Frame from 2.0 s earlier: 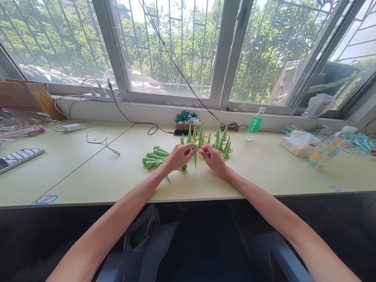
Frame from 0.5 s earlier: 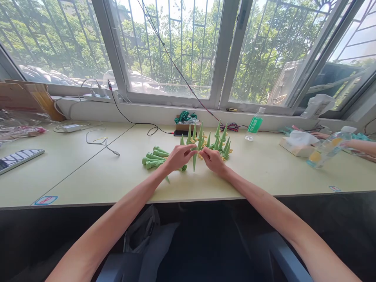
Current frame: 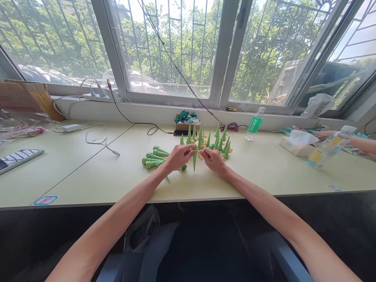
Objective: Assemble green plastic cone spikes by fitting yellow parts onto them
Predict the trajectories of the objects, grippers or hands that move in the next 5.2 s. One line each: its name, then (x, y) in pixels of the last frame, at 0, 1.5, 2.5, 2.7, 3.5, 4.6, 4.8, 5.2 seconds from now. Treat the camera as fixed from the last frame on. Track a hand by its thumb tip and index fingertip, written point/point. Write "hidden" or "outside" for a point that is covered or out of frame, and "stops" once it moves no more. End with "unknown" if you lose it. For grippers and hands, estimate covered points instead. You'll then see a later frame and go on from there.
green plastic cone spike: (194, 161) (194, 155) (193, 158) (193, 157) (193, 157) (195, 151) hidden hidden
left hand: (196, 151)/(197, 149) (200, 156)/(202, 153) (199, 156)/(202, 157) (200, 157)/(202, 156) (199, 156)/(199, 159) (199, 152)/(198, 151) unknown

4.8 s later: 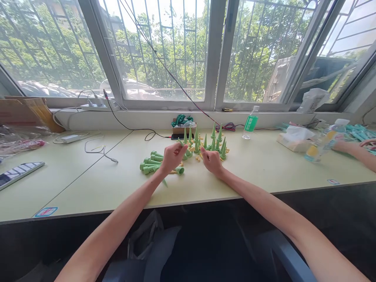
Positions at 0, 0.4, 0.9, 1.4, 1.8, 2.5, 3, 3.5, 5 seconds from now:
right hand: (202, 149)/(209, 161) (201, 149)/(208, 160) (201, 149)/(208, 160) (201, 149)/(209, 160) (197, 154)/(205, 163) (209, 146)/(208, 141) (208, 149)/(211, 140) (212, 151)/(208, 144) (201, 154)/(191, 149)

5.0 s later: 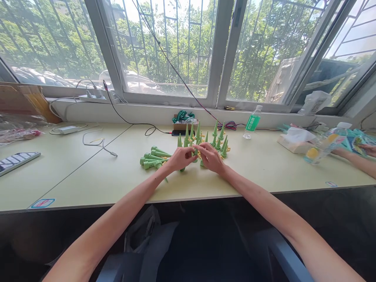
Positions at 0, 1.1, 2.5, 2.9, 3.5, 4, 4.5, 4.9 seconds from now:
green plastic cone spike: (193, 152) (190, 147) (193, 153) (193, 155) (194, 157) (197, 158) (201, 167) (207, 173)
left hand: (197, 156)/(192, 158) (197, 150)/(196, 150) (194, 155)/(196, 153) (194, 156)/(196, 152) (195, 160)/(199, 156) (198, 161)/(201, 156) (199, 167)/(206, 162) (204, 171)/(211, 167)
right hand: (202, 151)/(192, 145) (205, 147)/(202, 149) (204, 150)/(201, 153) (202, 157)/(200, 158) (204, 158)/(202, 161) (203, 151)/(201, 153) (204, 157)/(202, 159) (205, 157)/(202, 158)

